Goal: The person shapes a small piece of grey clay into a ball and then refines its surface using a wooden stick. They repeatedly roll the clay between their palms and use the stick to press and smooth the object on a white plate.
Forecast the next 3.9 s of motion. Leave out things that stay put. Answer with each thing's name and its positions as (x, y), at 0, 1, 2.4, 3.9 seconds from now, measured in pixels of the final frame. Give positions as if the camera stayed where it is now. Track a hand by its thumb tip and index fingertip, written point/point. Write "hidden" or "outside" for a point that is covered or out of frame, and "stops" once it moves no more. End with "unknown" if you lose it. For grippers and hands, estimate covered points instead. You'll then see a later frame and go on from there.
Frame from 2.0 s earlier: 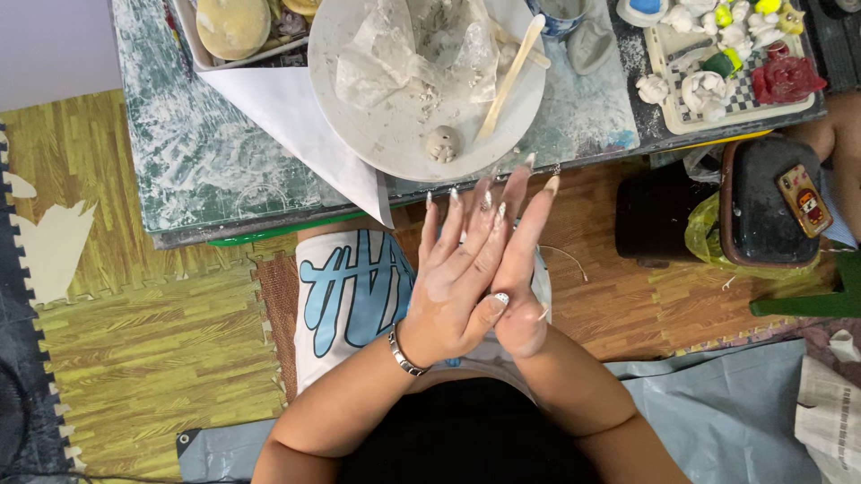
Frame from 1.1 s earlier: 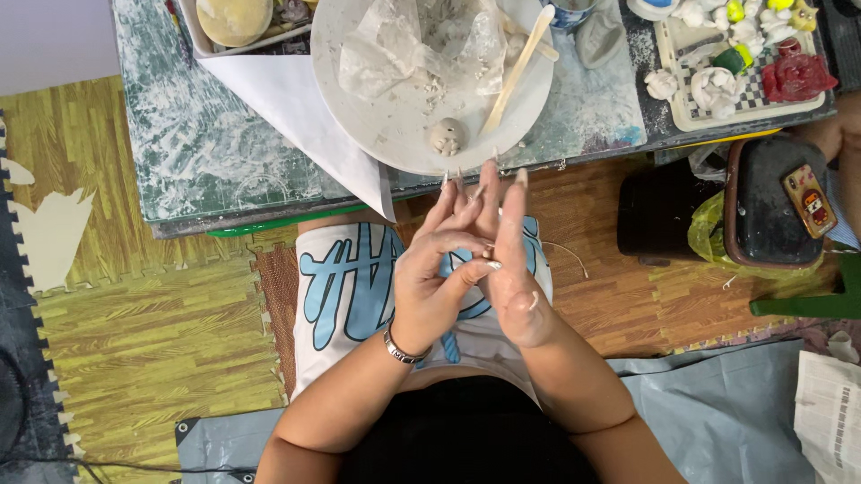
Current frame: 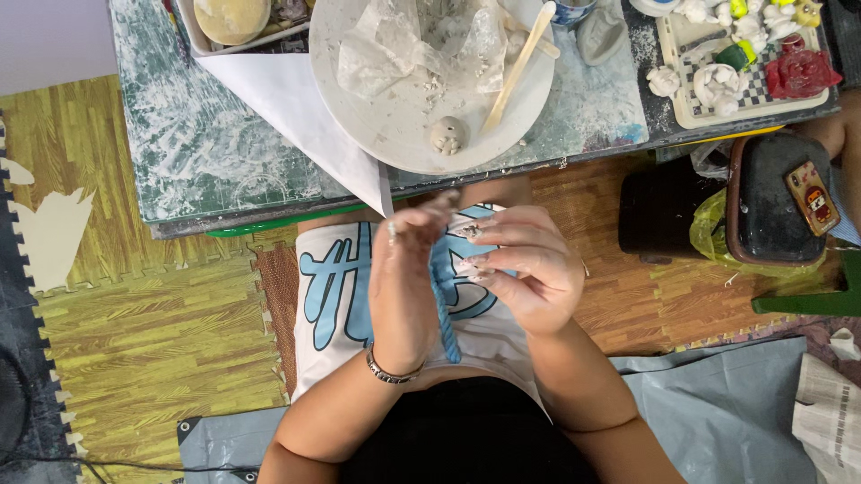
left hand: (400, 235)/(428, 219) (316, 288)/(321, 168) (516, 329)/(530, 232) (458, 274)/(470, 270)
right hand: (467, 278)/(481, 259) (438, 354)/(401, 270) (588, 314)/(650, 186) (484, 290)/(485, 247)

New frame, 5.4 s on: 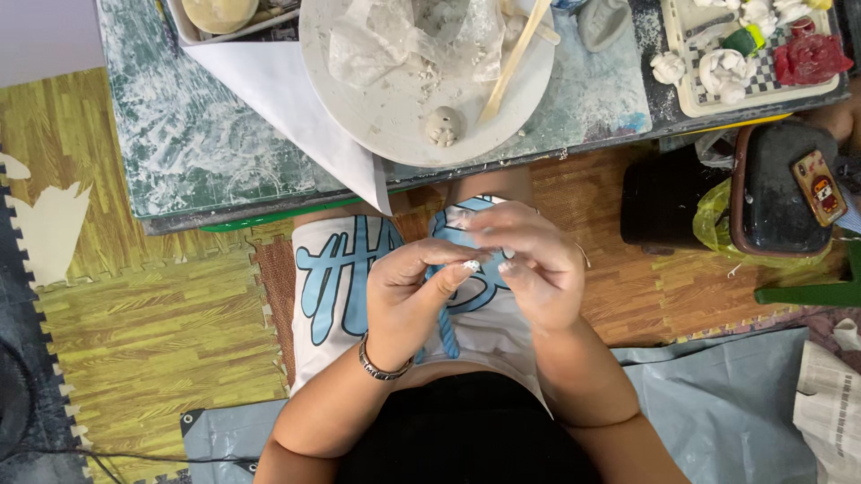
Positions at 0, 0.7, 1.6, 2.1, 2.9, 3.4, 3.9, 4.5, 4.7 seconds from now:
tiny piece of grey clay: (480, 257) (457, 224) (429, 169) (432, 178) (428, 174) (419, 173) hidden hidden hidden
left hand: (466, 271)/(472, 261) (445, 235)/(446, 220) (425, 190)/(432, 188) (424, 185)/(431, 175) (425, 187)/(431, 180) (386, 170)/(420, 177) (391, 163)/(421, 157) (411, 169)/(386, 134) (413, 168)/(382, 132)
right hand: (492, 263)/(480, 240) (452, 232)/(457, 205) (422, 189)/(428, 145) (442, 181)/(448, 128) (435, 182)/(429, 153) (420, 189)/(426, 152) (432, 178)/(433, 158) (443, 136)/(435, 108) (445, 134)/(439, 110)

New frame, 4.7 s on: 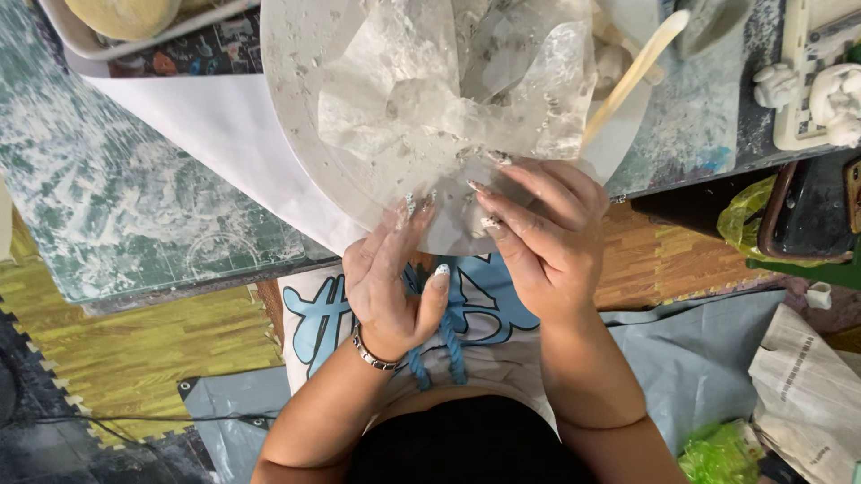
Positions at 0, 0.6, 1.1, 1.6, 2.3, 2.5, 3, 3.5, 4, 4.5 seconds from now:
left hand: (441, 263)/(400, 221) (450, 263)/(420, 218) (457, 257)/(432, 219) (451, 251)/(432, 213) (480, 260)/(463, 212) (477, 258)/(467, 212) (477, 255)/(465, 210) (485, 266)/(483, 218) (484, 265)/(483, 213) (466, 243)/(451, 188)
right hand: (487, 220)/(483, 193) (502, 227)/(499, 194) (516, 218)/(522, 199) (497, 221)/(501, 199) (499, 222)/(508, 207) (497, 219)/(504, 204) (495, 229)/(505, 193) (486, 269)/(515, 196) (485, 271)/(509, 197) (494, 230)/(501, 194)

